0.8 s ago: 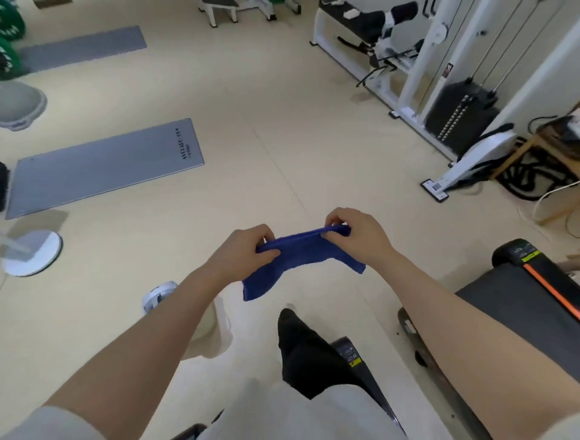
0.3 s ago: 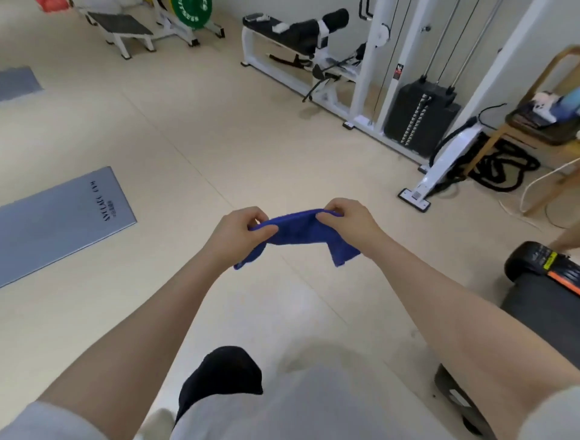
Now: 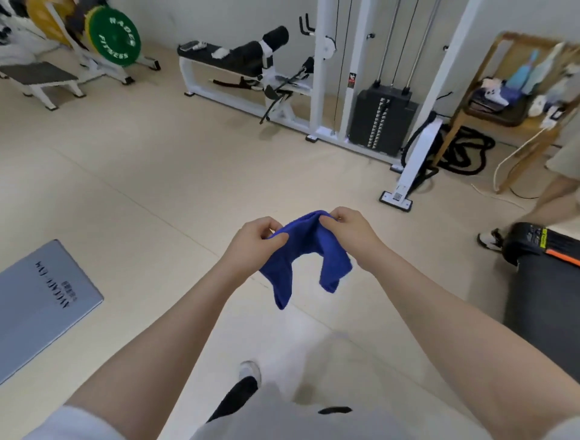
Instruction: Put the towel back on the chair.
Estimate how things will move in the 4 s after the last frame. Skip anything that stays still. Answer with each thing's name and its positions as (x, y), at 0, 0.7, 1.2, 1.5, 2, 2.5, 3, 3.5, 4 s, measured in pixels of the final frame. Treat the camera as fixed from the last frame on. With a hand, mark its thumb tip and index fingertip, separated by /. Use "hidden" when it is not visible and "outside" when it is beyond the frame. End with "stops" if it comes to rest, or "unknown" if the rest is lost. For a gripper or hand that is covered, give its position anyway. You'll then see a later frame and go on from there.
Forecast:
blue towel: (305, 243) (333, 132) (389, 82) (403, 54) (446, 36) (491, 35) (508, 43) (520, 66) (509, 93)
left hand: (283, 235)/(284, 239) (346, 116)/(346, 114) (382, 73)/(398, 69) (401, 44)/(411, 41) (431, 13)/(446, 32) (482, 29)/(471, 27) (498, 46)/(499, 44) (512, 65)/(508, 64) (501, 85)/(499, 83)
right hand: (324, 219)/(325, 227) (349, 112)/(340, 115) (403, 66)/(398, 68) (417, 46)/(419, 43) (462, 27)/(457, 27) (499, 34)/(498, 26) (515, 43)/(520, 32) (531, 64)/(533, 60) (517, 95)/(519, 96)

